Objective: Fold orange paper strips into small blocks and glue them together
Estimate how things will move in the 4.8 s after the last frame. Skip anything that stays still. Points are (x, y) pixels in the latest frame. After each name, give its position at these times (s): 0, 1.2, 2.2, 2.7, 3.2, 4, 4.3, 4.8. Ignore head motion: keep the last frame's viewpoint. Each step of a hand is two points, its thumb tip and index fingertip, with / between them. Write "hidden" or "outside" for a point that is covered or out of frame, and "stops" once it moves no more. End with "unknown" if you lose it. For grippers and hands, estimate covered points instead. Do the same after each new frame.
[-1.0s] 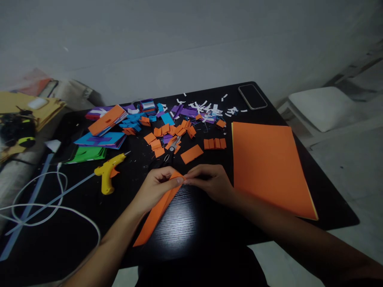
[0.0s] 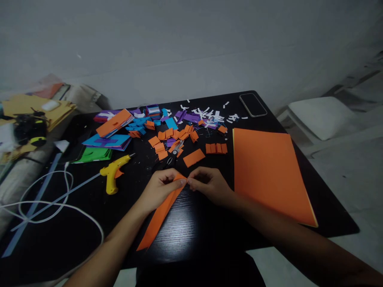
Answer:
long folded orange paper strip: (162, 211) (168, 204) (171, 176) (195, 191) (198, 207) (202, 216) stops
left hand: (186, 180)/(182, 187) (191, 181)/(186, 186) (156, 155)/(153, 163) (180, 170)/(177, 177) (188, 176)/(184, 186) (190, 181)/(187, 192) stops
right hand: (187, 181)/(188, 183) (189, 173)/(191, 177) (190, 200)/(193, 196) (183, 184)/(186, 193) (188, 176)/(187, 179) (187, 177)/(190, 181) stops

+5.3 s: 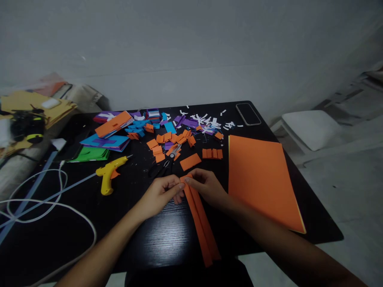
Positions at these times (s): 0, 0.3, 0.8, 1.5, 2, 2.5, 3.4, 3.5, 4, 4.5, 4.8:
long folded orange paper strip: (198, 218) (198, 218) (204, 220) (205, 218) (206, 221) (206, 222) (202, 216) (202, 214) (204, 213) (192, 189) (186, 186)
left hand: (187, 184)/(184, 193) (187, 184)/(183, 193) (180, 182)/(181, 182) (181, 187)/(182, 184) (180, 187)/(184, 182) (180, 188)/(184, 185) (178, 179)/(177, 186) (177, 178)/(177, 185) (183, 180)/(180, 187) (173, 171)/(170, 176) (177, 179)/(172, 180)
right hand: (184, 179)/(186, 183) (183, 180)/(187, 186) (183, 180)/(185, 185) (181, 184)/(182, 188) (182, 184)/(183, 188) (181, 185)/(183, 189) (181, 183)/(177, 190) (181, 184)/(176, 190) (179, 188)/(178, 193) (180, 189)/(185, 197) (182, 189)/(187, 199)

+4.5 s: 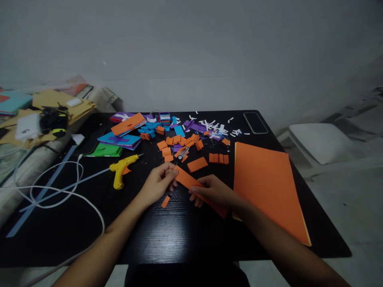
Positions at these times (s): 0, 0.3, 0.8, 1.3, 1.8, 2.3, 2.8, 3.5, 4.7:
long folded orange paper strip: (199, 190) (193, 187) stops
left hand: (182, 171)/(178, 176) (185, 179)/(179, 180) (176, 190)/(176, 186) (180, 195)/(187, 189) (184, 201)/(192, 195) (185, 198)/(192, 195) (185, 200)/(192, 197) stops
right hand: (188, 189)/(191, 197) (190, 189)/(193, 199) (202, 188)/(198, 184) (206, 197)/(198, 197) (204, 196)/(203, 201) (201, 197)/(202, 200) (202, 196)/(203, 201) (212, 198)/(205, 199) (214, 197)/(209, 198)

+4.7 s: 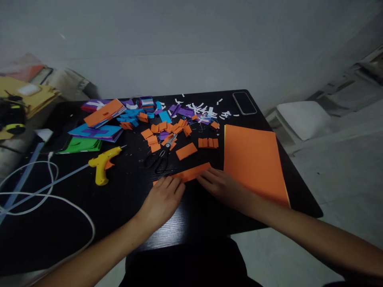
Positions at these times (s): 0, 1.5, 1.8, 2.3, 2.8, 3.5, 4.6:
left hand: (176, 188)/(182, 187) (182, 191)/(188, 183) stops
right hand: (205, 182)/(200, 183) (206, 181)/(199, 180) (205, 181)/(200, 182) (207, 182)/(199, 179) (211, 182)/(202, 175) (201, 188)/(202, 172) (205, 182)/(205, 166)

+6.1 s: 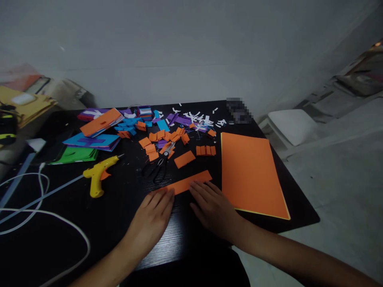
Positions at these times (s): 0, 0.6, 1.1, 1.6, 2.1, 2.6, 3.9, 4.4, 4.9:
left hand: (165, 205)/(175, 195) (160, 207)/(168, 197) (154, 206)/(162, 195) (155, 208)/(164, 196) (154, 208)/(167, 193) (148, 210)/(161, 195) (182, 199)/(184, 186) (178, 210)/(174, 191) (166, 202)/(168, 192)
right hand: (192, 202)/(187, 189) (190, 202)/(182, 189) (176, 199)/(175, 204) (178, 198)/(176, 202) (207, 182)/(205, 180) (210, 182)/(207, 177) (203, 187)/(201, 179) (204, 187)/(200, 179) (186, 190)/(183, 187)

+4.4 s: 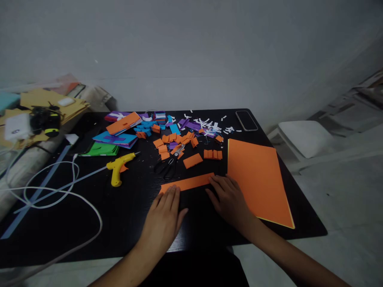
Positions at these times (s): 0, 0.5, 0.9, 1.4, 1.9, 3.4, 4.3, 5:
long folded orange paper strip: (188, 183) (187, 185) (185, 186) (169, 186) (175, 204) (166, 197) (166, 199) (169, 199)
left hand: (184, 206)/(181, 189) (174, 197)/(176, 189) (162, 148)/(167, 154) (180, 166)/(176, 172) (181, 167)/(185, 177) (187, 173)/(182, 179) (185, 172)/(181, 179) (188, 175)/(185, 180)
right hand: (209, 188)/(206, 180) (192, 189)/(190, 186) (192, 184)/(190, 187) (178, 176)/(178, 179) (185, 172)/(188, 177) (186, 172)/(186, 175) (188, 171)/(186, 170) (187, 170)/(188, 169)

